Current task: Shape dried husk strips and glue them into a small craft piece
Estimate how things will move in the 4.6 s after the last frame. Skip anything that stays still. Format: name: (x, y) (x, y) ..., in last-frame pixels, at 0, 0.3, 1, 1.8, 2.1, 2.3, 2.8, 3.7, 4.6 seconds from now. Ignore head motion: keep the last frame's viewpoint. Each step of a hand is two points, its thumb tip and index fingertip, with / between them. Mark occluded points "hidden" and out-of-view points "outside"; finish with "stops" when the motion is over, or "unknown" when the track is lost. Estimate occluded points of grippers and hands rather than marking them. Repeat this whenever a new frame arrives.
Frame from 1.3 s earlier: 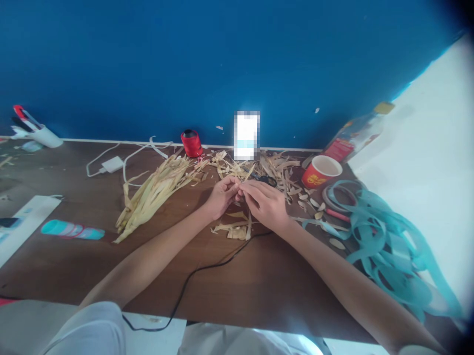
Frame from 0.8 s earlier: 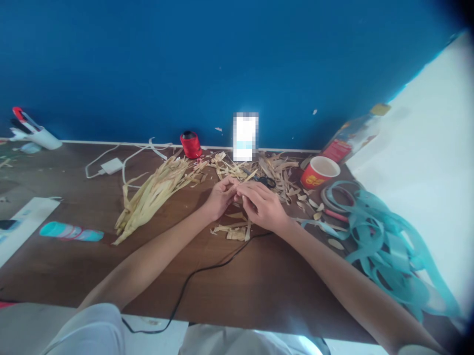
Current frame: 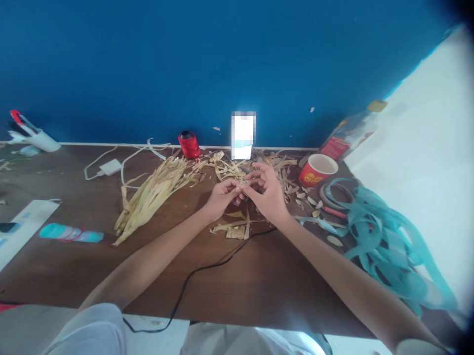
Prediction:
black hot glue gun: (260, 192) (260, 192) (260, 192) (260, 192) (260, 192) (260, 192) (260, 192) (260, 184) (279, 166)
thin rolled husk craft piece: (241, 186) (242, 188) (231, 194) (239, 184) (243, 189) (244, 189) (238, 184) stops
left hand: (242, 188)/(241, 190) (244, 190)/(241, 192) (243, 189)/(231, 190) (243, 189)/(238, 188) (245, 191)/(245, 188) (243, 189)/(243, 187) (234, 180)/(232, 184) (232, 180)/(231, 182) (235, 181)/(232, 186)
right hand: (246, 186)/(254, 165) (243, 189)/(250, 170) (242, 191)/(247, 174) (247, 187)/(248, 168) (251, 184)/(251, 166) (260, 174)/(264, 159) (256, 188)/(254, 174) (264, 195)/(269, 194) (273, 165)/(274, 180)

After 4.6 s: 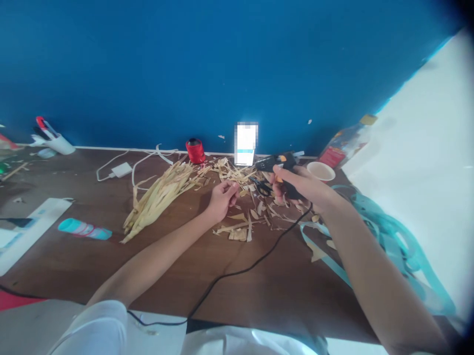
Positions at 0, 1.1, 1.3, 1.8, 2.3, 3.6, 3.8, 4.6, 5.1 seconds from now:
black hot glue gun: (278, 166) (267, 173) stops
right hand: (274, 168)/(275, 183) (266, 173)/(267, 190) (264, 174)/(266, 190) (263, 175)/(265, 189) (263, 175)/(265, 189) (264, 175)/(269, 188) (265, 176)/(273, 190) stops

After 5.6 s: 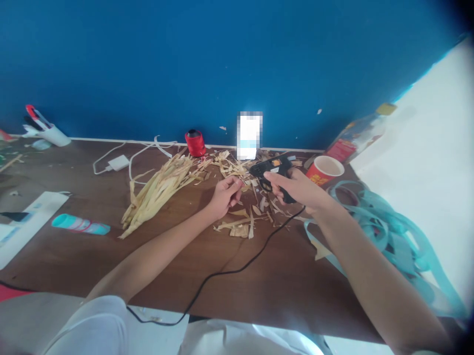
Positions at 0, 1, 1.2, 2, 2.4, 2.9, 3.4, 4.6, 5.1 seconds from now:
right hand: (266, 173)/(278, 189) (268, 171)/(272, 186) (269, 170)/(269, 175) (268, 169)/(276, 182) (270, 165)/(281, 180) (267, 169)/(283, 189) (267, 170)/(280, 185) stops

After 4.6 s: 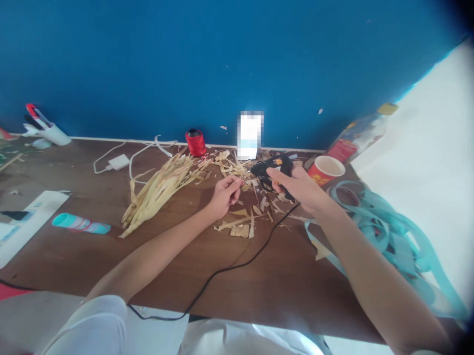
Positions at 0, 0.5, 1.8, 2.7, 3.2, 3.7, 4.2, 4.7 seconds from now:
right hand: (270, 170)/(280, 187) (269, 171)/(281, 186) (271, 171)/(285, 184) (274, 177)/(291, 186) stops

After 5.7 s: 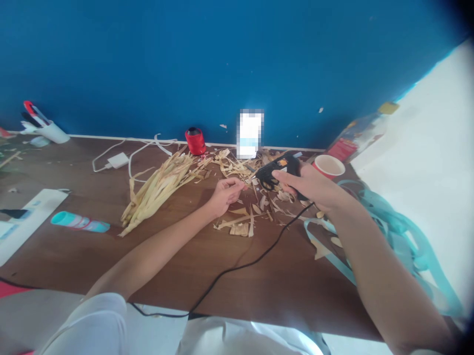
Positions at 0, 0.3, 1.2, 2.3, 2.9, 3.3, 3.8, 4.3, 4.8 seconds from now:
black hot glue gun: (278, 168) (279, 168) (281, 167) (282, 166) (285, 165) (284, 165) (285, 164) (284, 164) (290, 158)
left hand: (245, 185)/(244, 190) (245, 185)/(243, 190) (245, 184)/(244, 191) (246, 184)/(244, 190) (245, 185)/(244, 191) (245, 185)/(244, 191) (244, 184)/(244, 190) (243, 182)/(242, 188) (238, 176)/(238, 183)
right hand: (274, 172)/(287, 182) (273, 172)/(289, 185) (273, 174)/(288, 182) (273, 175)/(289, 183) (273, 174)/(291, 182) (274, 173)/(290, 183) (275, 174)/(278, 178) (276, 170)/(278, 167) (281, 164)/(296, 149)

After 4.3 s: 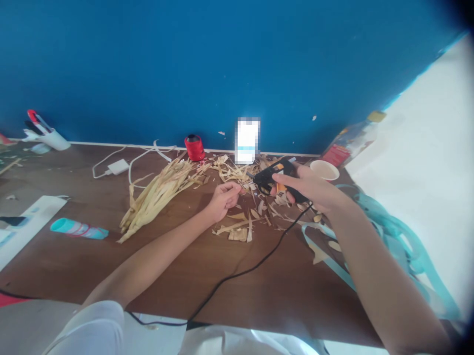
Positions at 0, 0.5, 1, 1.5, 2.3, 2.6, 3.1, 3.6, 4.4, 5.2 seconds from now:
black hot glue gun: (276, 173) (284, 165) (271, 175) (259, 187) (258, 193) stops
right hand: (273, 176)/(275, 173) (277, 170)/(292, 155) (268, 176)/(280, 165) (257, 186)/(267, 177) (263, 192)/(264, 187) (277, 195)/(273, 197) (259, 204)/(248, 208) (258, 191)/(255, 194) (258, 179)/(260, 183) (257, 182)/(261, 186)

